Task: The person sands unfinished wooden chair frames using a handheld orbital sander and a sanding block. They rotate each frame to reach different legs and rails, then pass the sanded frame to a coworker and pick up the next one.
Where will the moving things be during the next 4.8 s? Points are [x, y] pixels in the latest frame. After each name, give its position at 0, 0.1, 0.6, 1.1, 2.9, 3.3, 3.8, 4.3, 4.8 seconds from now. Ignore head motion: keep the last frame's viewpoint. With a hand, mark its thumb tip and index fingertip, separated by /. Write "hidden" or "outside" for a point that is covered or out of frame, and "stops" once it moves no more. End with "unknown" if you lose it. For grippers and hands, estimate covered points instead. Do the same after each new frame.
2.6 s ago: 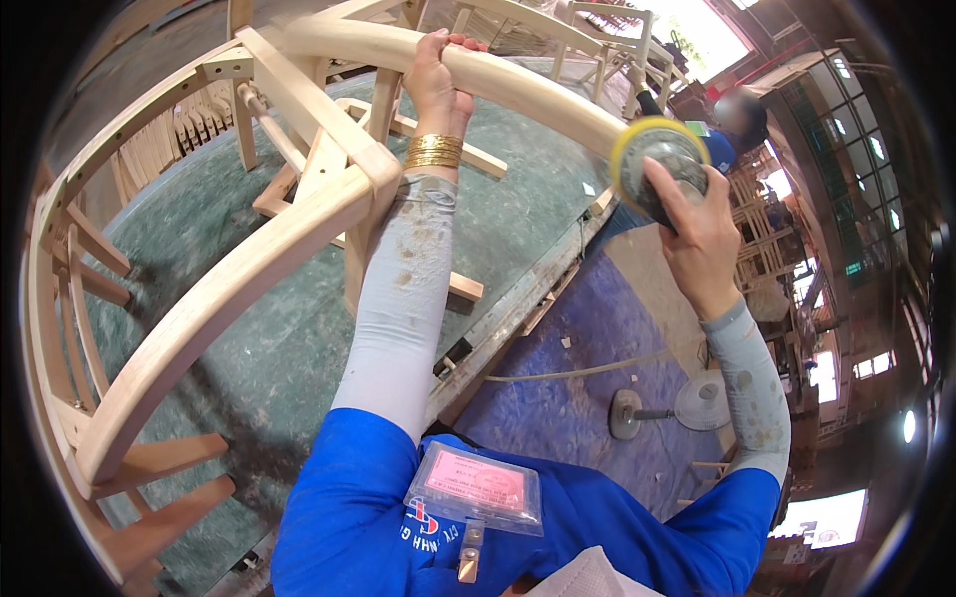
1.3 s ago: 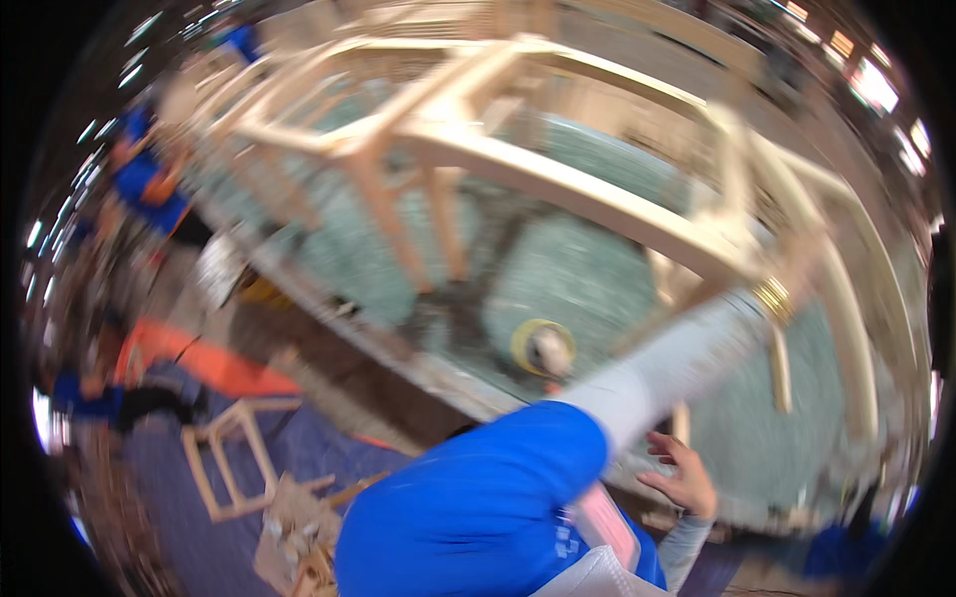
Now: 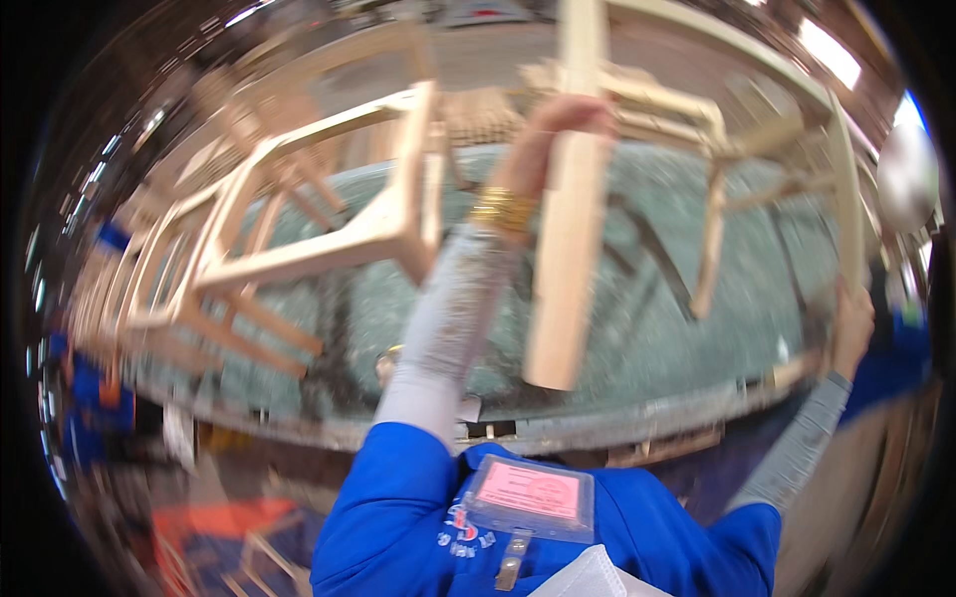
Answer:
wooden chair frame: [687, 164] [724, 198] [713, 235] [745, 209] [336, 153] [161, 249] [139, 468] [147, 495] [186, 512]
left hand: [600, 100]/[615, 107] [598, 133]/[620, 132] [595, 331]/[587, 288] [652, 336]/[640, 300] [269, 151]/[264, 128] [57, 282]/[47, 265] unknown
right hand: [845, 293]/[853, 298] [824, 357]/[834, 367] [777, 433]/[782, 438] [788, 325]/[795, 321] [499, 183]/[497, 171] [314, 240]/[317, 226] [98, 296]/[100, 284] [125, 420]/[124, 420] [176, 460]/[176, 463]

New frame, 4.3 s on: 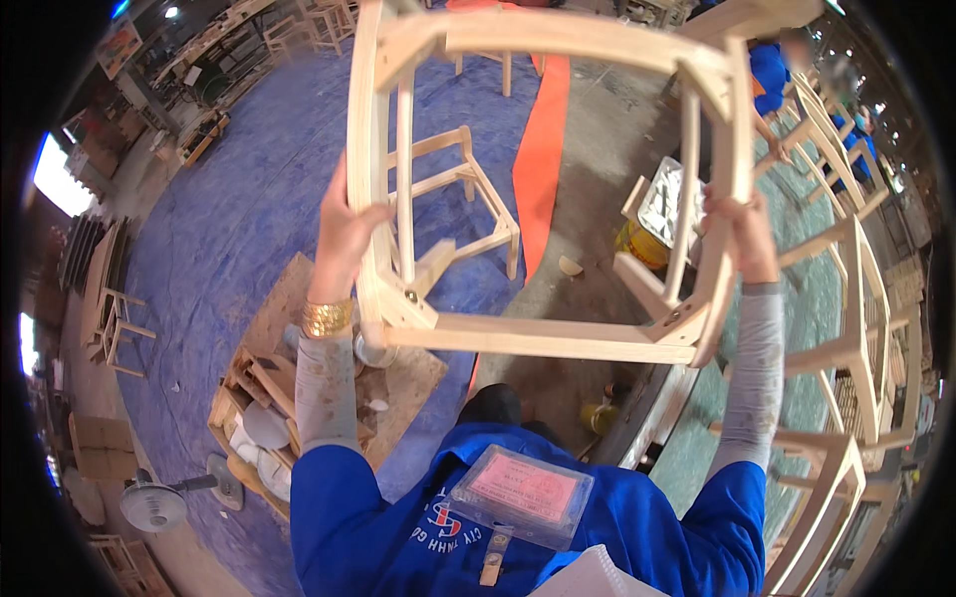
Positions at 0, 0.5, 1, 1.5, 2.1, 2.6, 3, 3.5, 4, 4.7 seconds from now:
wooden chair frame: [545, 187] [499, 177] [481, 180] [478, 196] [533, 199] stops
wooden chair frame: [814, 500] [814, 500] [814, 500] [814, 500] [814, 500] [814, 500] [774, 547] [761, 555] [800, 551] [794, 563]
left hand: [390, 208]/[366, 143] [415, 220]/[398, 188] [412, 225]/[397, 203] [412, 227]/[397, 215] [554, 212]/[558, 196] [712, 568]/[726, 562] outside outside/[703, 596] [852, 536]/[840, 533] [856, 540]/[846, 530]
right hand: [715, 202]/[711, 187] [588, 184]/[583, 175] [550, 196]/[547, 188] [530, 213]/[531, 206] [641, 368]/[648, 361] outside outside/[656, 594] outside outside outside

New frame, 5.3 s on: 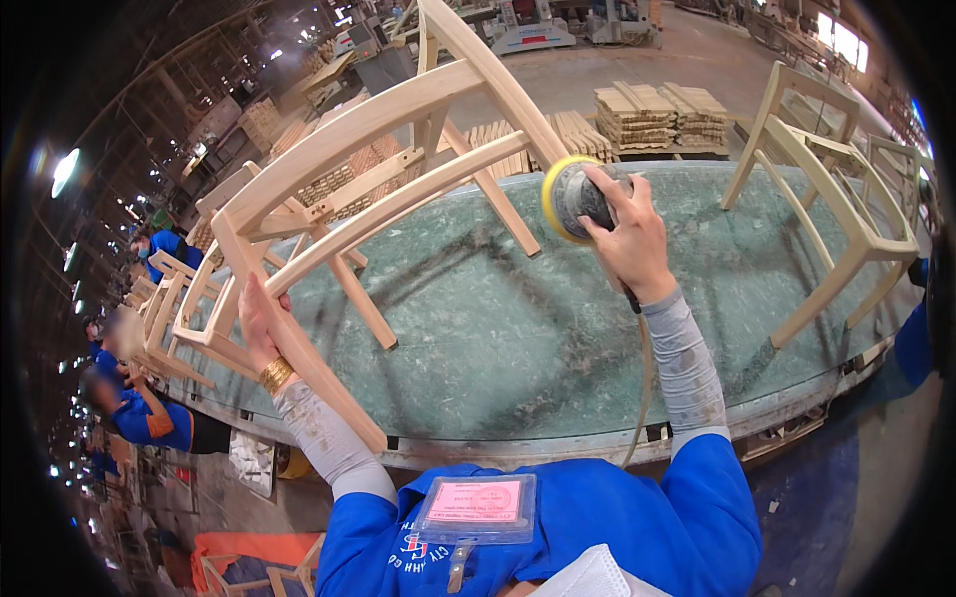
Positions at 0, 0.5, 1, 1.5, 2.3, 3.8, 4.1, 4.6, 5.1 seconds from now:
wooden chair frame: [396, 194] [385, 204] [392, 203] [394, 216] [387, 204] [384, 215] [393, 211] [384, 227] [376, 214]
orbital sander with yellow pad: [583, 200] [577, 188] [570, 169] [450, 148] [441, 118] [468, 302] [489, 388] [476, 401] [478, 402]
left hand: [248, 276]/[262, 281] [249, 293]/[264, 292] [253, 290]/[267, 290] [258, 303]/[271, 304] [243, 310]/[264, 309] [241, 285]/[278, 276] [255, 282]/[292, 264] [261, 281]/[303, 275] [258, 261]/[298, 262]
right hand: [592, 223]/[595, 171] [590, 209]/[592, 155] [588, 192]/[588, 139] [471, 181]/[471, 109] [436, 138]/[422, 93] [496, 323]/[493, 264] [497, 394]/[495, 356] [483, 407]/[474, 376] [472, 399]/[485, 364]

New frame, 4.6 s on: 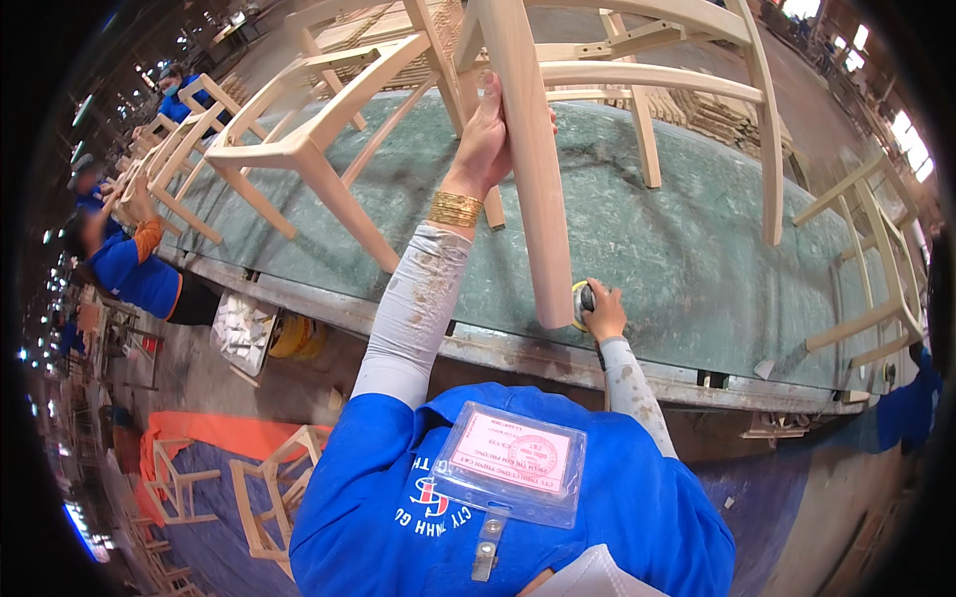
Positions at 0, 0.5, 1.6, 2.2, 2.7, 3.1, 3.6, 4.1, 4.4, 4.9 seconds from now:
wooden chair frame: [612, 97] [607, 81] [599, 99] [605, 104] [602, 99] [607, 98] [606, 101] [606, 96] [600, 75] [662, 87]
orbital sander with yellow pad: [587, 304] [587, 306] [577, 291] [586, 274] [591, 299] [601, 273] [602, 253] [606, 260] [653, 314] [645, 305]
left hand: [485, 73]/[545, 93] [502, 49]/[549, 77] [538, 95]/[570, 122] [539, 93]/[571, 119] [536, 86]/[573, 114] [542, 89]/[580, 113] [544, 85]/[585, 121] [554, 92]/[590, 121] [560, 88]/[590, 110] [514, 97]/[553, 104]
right hand: [589, 312]/[591, 279] [578, 302]/[602, 270] [569, 325]/[590, 282] [577, 316]/[599, 263] [584, 328]/[607, 278] [596, 301]/[625, 249] [596, 295]/[628, 244] [604, 299]/[642, 246] [648, 325]/[691, 289] [608, 279]/[619, 260]

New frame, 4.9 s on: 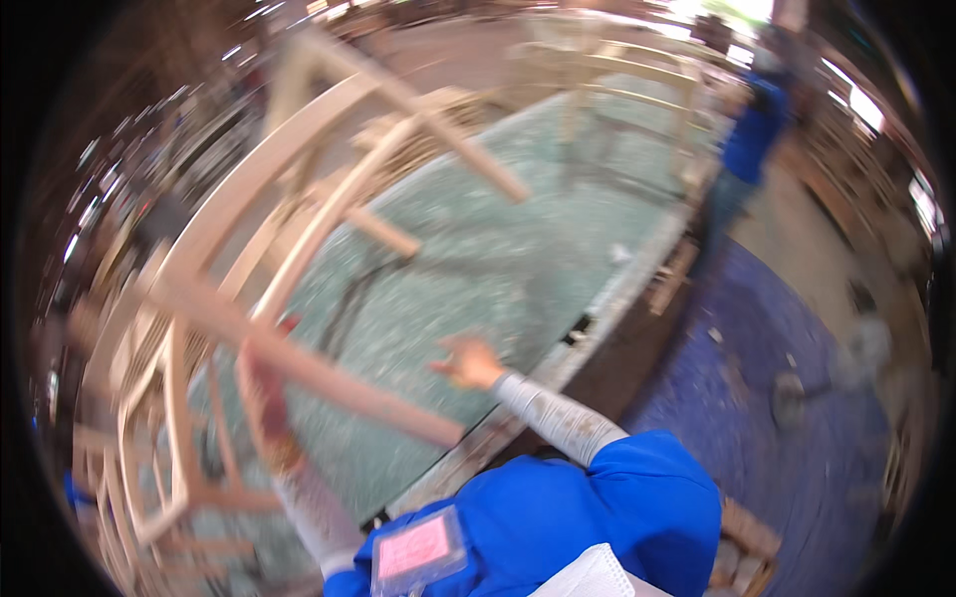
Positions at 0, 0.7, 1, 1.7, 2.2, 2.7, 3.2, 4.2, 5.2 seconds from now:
wooden chair frame: [306, 231] [300, 279] [335, 192] [358, 216] [369, 216] [348, 186] [330, 189] [357, 176] [342, 190]
orbital sander with yellow pad: [472, 355] [463, 353] [463, 353] [463, 353] [463, 353] [463, 353] [463, 353] [467, 344] [471, 71]
left hand: [239, 357]/[265, 326] [251, 387]/[274, 362] [266, 359]/[275, 350] [290, 341]/[283, 338] [301, 340]/[300, 337] [265, 328]/[253, 326] [267, 303]/[254, 306] [245, 282]/[253, 292] [264, 324]/[266, 328]
right hand: [433, 370]/[427, 348] [407, 442]/[400, 400] [407, 409]/[406, 359] [438, 425]/[449, 390] [500, 373]/[519, 345] [521, 260]/[523, 251] [517, 223]/[517, 209] [463, 353]/[451, 321] [483, 84]/[485, 32]

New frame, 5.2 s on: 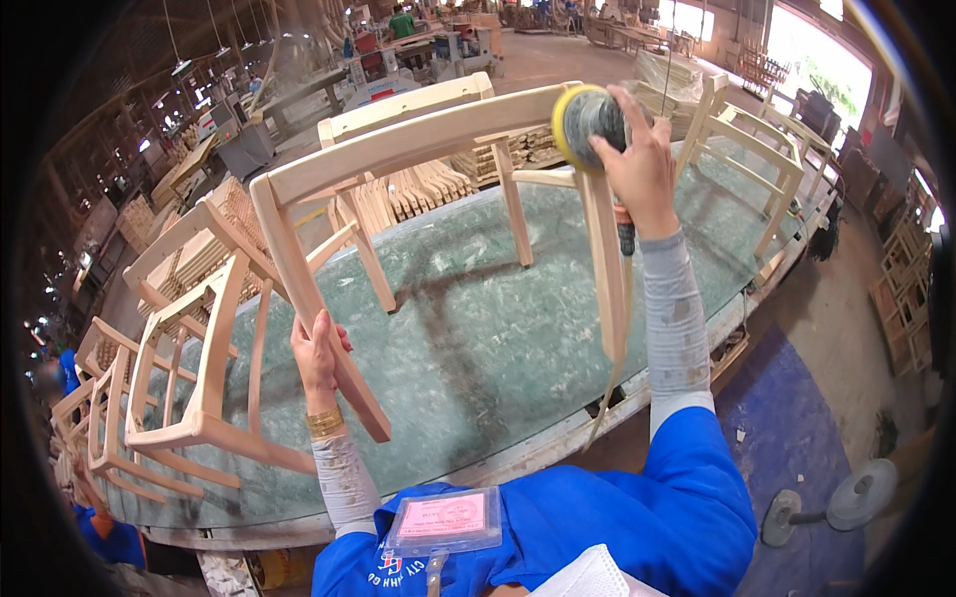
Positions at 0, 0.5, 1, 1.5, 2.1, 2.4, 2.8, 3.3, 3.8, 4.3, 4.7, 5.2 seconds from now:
wooden chair frame: [433, 201] [430, 200] [435, 197] [409, 209] [403, 195] [415, 195] [420, 197] [411, 173] [416, 181] [418, 191] [364, 227] [360, 225]
orbital sander with yellow pad: [592, 128] [604, 148] [638, 222] [599, 156] [472, 407] [450, 422] [453, 423] [453, 423] [453, 423] [453, 423] [453, 423] [450, 432]
left hand: [323, 309]/[324, 310] [323, 313]/[325, 315] [324, 302]/[325, 305] [327, 296]/[329, 302] [283, 270]/[321, 255] [279, 258]/[305, 265] [264, 246]/[310, 233] [308, 269]/[351, 270] [340, 287]/[379, 273] [359, 300]/[393, 290] [370, 293]/[405, 285] [354, 294]/[400, 283]
right hand: [599, 143]/[614, 90] [610, 159]/[630, 109] [646, 223]/[666, 169] [616, 163]/[626, 108] [483, 413]/[478, 364] [462, 425]/[450, 389] [502, 341]/[512, 313] [594, 250]/[618, 235] [616, 236]/[639, 221] [629, 233]/[655, 221] [555, 325]/[560, 289] [466, 431]/[462, 404]

